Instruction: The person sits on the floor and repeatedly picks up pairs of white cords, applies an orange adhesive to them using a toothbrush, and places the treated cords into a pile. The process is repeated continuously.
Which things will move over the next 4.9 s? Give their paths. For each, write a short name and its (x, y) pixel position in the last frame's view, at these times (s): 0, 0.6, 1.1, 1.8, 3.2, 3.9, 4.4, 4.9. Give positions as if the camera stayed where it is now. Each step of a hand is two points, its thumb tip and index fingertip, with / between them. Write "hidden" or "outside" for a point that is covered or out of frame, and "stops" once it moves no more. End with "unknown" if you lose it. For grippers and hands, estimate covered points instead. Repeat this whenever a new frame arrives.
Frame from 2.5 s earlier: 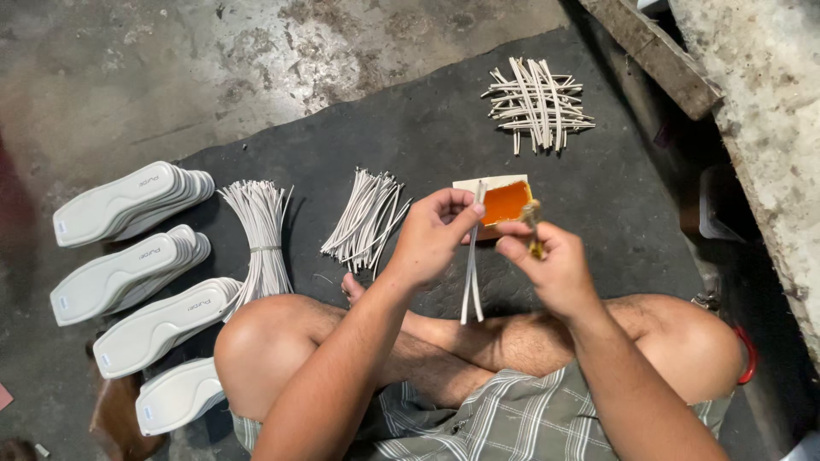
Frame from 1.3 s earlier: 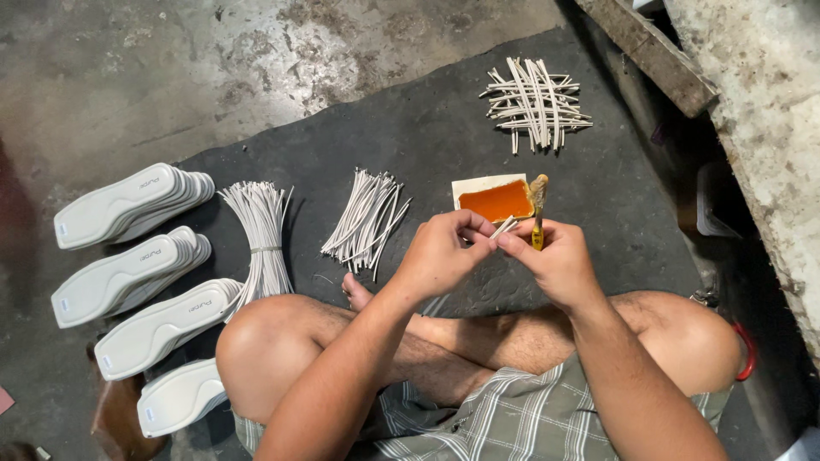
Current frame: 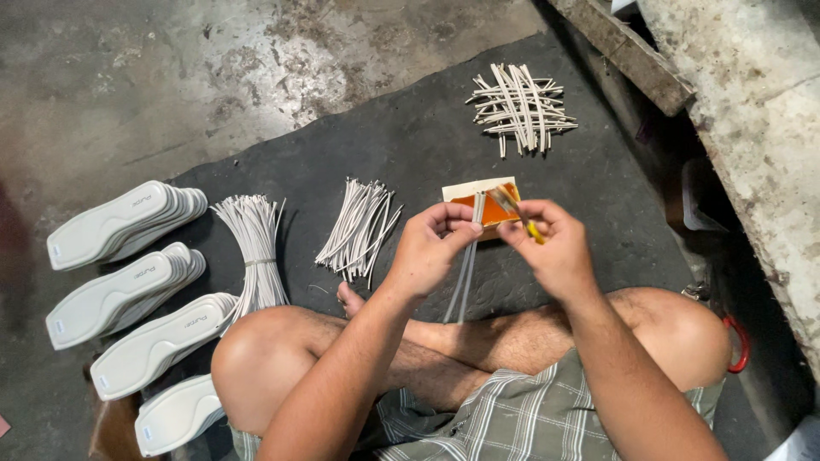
yellow toothbrush: (528, 224) (475, 162) (447, 137) (532, 225) (559, 237) (564, 225) (563, 226) (552, 234)
pair of white cords: (469, 254) (456, 170) (439, 128) (448, 127) stops
pair of white cords: hidden hidden hidden (461, 269) (492, 296) (497, 289) (495, 283) (491, 272)
left hand: (477, 228)/(476, 217) (412, 192)/(395, 178) (370, 219)/(367, 217) (476, 257)/(477, 241) (494, 259)/(503, 244) (496, 257)/(505, 244) (497, 252)/(503, 239) (500, 245)/(500, 234)
right hand: (502, 224)/(509, 207) (459, 178)/(477, 153) (443, 143)/(457, 121) (504, 236)/(500, 223) (520, 243)/(511, 237) (534, 238)/(517, 234) (531, 237)/(515, 231) (520, 238)/(505, 228)

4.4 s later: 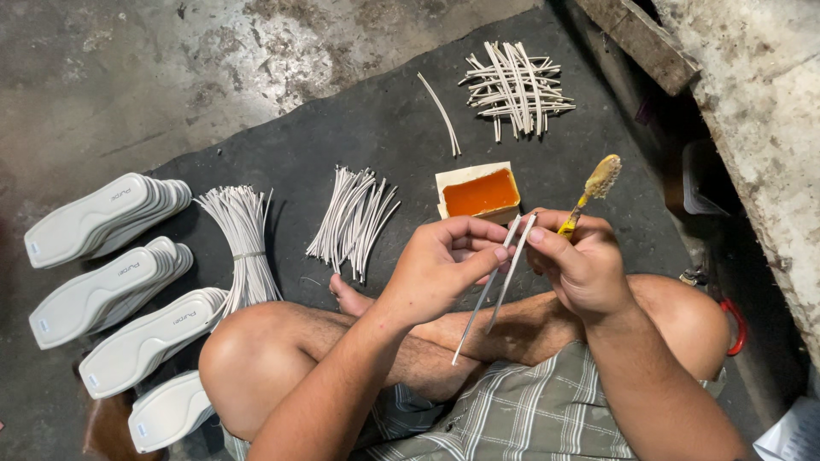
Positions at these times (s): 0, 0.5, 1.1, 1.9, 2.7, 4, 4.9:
yellow toothbrush: (570, 222) (559, 230) (559, 224) (549, 216) (545, 217) (530, 220) (528, 232)
pair of white cords: (498, 282) (494, 271) (489, 269) (425, 266) (440, 271) (477, 186) (465, 265)
left hand: (501, 251)/(507, 236) (505, 243)/(504, 231) (506, 243)/(504, 239) (450, 217)/(449, 217) (466, 213)/(468, 214) (409, 169)/(411, 161) (483, 241)/(475, 226)
right hand: (536, 233)/(520, 227) (525, 235)/(510, 224) (521, 233)/(516, 224) (532, 219)/(525, 209) (533, 219)/(528, 204) (502, 221)/(494, 224) (498, 234)/(498, 230)

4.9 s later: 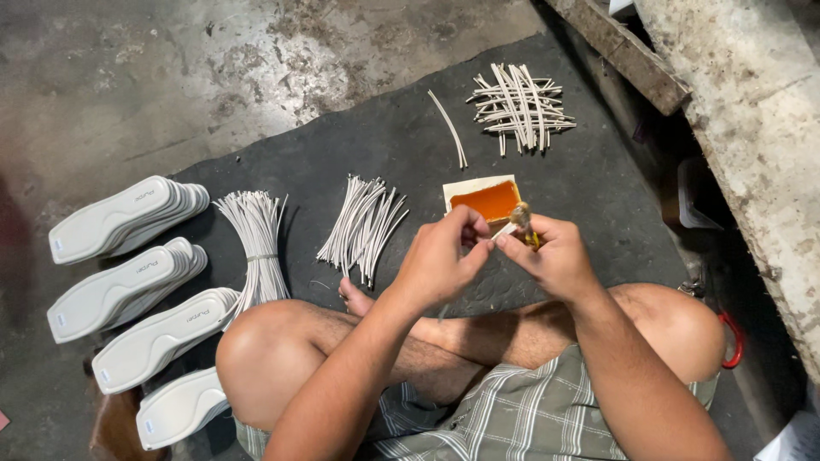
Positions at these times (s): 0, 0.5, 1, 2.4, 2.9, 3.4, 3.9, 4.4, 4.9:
yellow toothbrush: (532, 238) (550, 227) (545, 229) (600, 201) (596, 195) (576, 203) (549, 215) (543, 230) (532, 238)
pair of white cords: (474, 260) (485, 270) (482, 276) (458, 149) (463, 130) (441, 141) stops
left hand: (490, 244)/(482, 230) (497, 242)/(485, 235) (496, 244)/(480, 237) (423, 127)/(411, 127) (428, 122)/(411, 116) (381, 222)/(378, 214) (397, 222)/(387, 211) (489, 267)/(484, 250) (487, 264)/(480, 251)
right hand: (503, 240)/(503, 236) (517, 232)/(513, 224) (514, 231)/(511, 222) (588, 188)/(589, 177) (583, 187)/(584, 175) (566, 198)/(566, 187) (536, 213)/(535, 204) (509, 244)/(502, 238) (503, 245)/(494, 239)

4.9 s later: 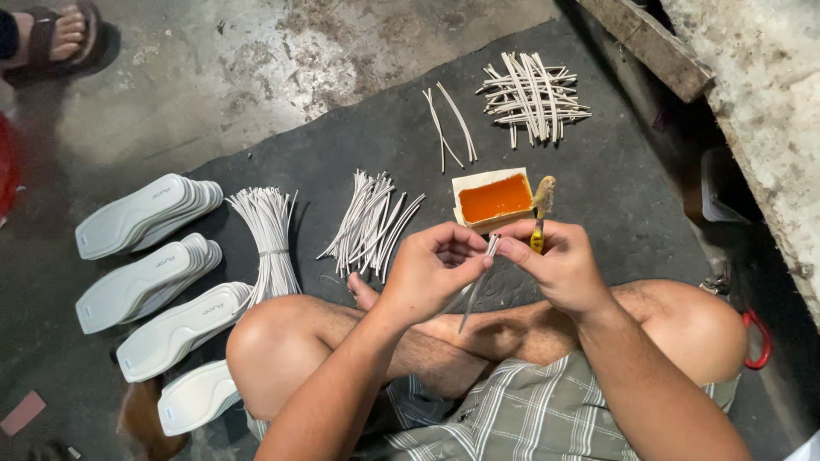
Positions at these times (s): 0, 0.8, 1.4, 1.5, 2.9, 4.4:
yellow toothbrush: (538, 234) (520, 229) (494, 262) (498, 258) (531, 236) (608, 187)
pair of white cords: (474, 283) (444, 288) (455, 236) (452, 230) (471, 264) (437, 159)
left hand: (489, 262)/(482, 248) (458, 243)/(428, 225) (439, 208)/(412, 211) (427, 199)/(402, 205) (493, 264)/(488, 250) (434, 126)/(427, 122)
right hand: (508, 242)/(499, 235) (527, 234)/(524, 223) (477, 267)/(464, 264) (477, 265)/(464, 269) (503, 248)/(502, 246) (598, 181)/(601, 166)

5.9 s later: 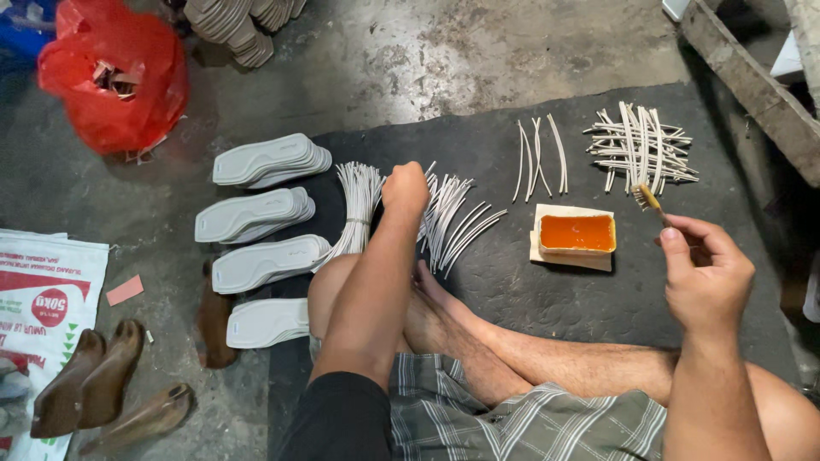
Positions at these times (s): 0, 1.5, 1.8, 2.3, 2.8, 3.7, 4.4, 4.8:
yellow toothbrush: (674, 230) (605, 254) (599, 253) (622, 242) (630, 242) (638, 249) (630, 251) (619, 251)
pair of white cords: hidden (543, 298) (544, 293) (531, 266) (538, 270) (547, 270) (552, 275) (493, 238)
left hand: (415, 183)/(415, 179) (570, 283)/(575, 199) (559, 270)/(555, 193) (558, 258)/(565, 243) (564, 261)/(572, 264) (565, 251)/(571, 245) (567, 257)/(567, 252) (522, 212)/(519, 211)
right hand: (668, 231)/(670, 225) (577, 255)/(574, 246) (573, 264)/(568, 255) (586, 243)/(584, 234) (589, 242)/(588, 233) (595, 249)/(591, 231) (590, 250)/(585, 235) (604, 246)/(604, 236)

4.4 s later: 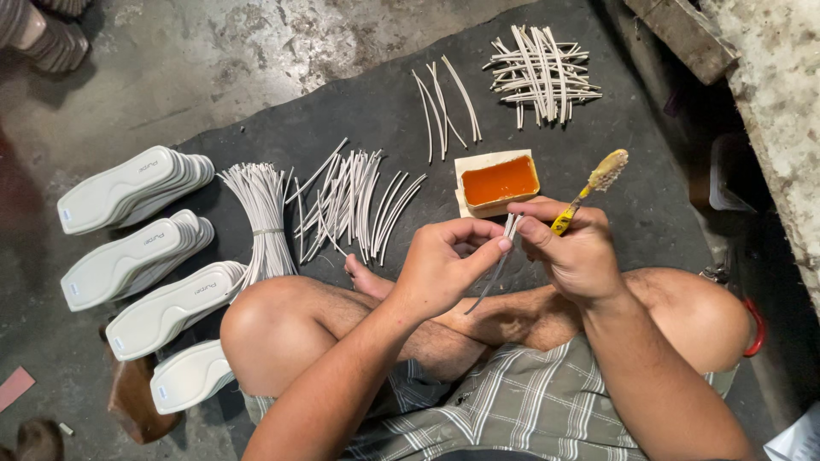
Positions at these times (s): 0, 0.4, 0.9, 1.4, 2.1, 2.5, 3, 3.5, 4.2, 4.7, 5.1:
yellow toothbrush: (565, 218) (552, 206) (563, 226) (530, 207) (527, 220) (504, 231) (523, 222) (547, 205) (536, 202) (590, 183) (592, 174)
pair of white cords: (495, 262) (424, 235) (427, 241) (434, 251) (461, 213) (433, 191) (453, 216) (448, 240) (451, 243) (413, 129) (438, 116)
left hand: (505, 244)/(504, 235) (448, 200)/(444, 197) (450, 206)/(449, 208) (462, 214)/(465, 216) (437, 180)/(448, 177) (403, 166)/(411, 161) (483, 241)/(494, 224) (469, 215)/(467, 205) (468, 219)/(470, 210) (404, 91)/(397, 88) (456, 99)/(452, 91)
right hand: (526, 226)/(517, 210) (538, 205)/(535, 193) (552, 231)/(546, 219) (531, 213)/(527, 199) (498, 227)/(486, 217) (476, 240)/(468, 243) (502, 237)/(502, 241) (535, 206)/(535, 187) (535, 208)/(531, 190) (578, 180)/(582, 164) (581, 172)/(584, 157)

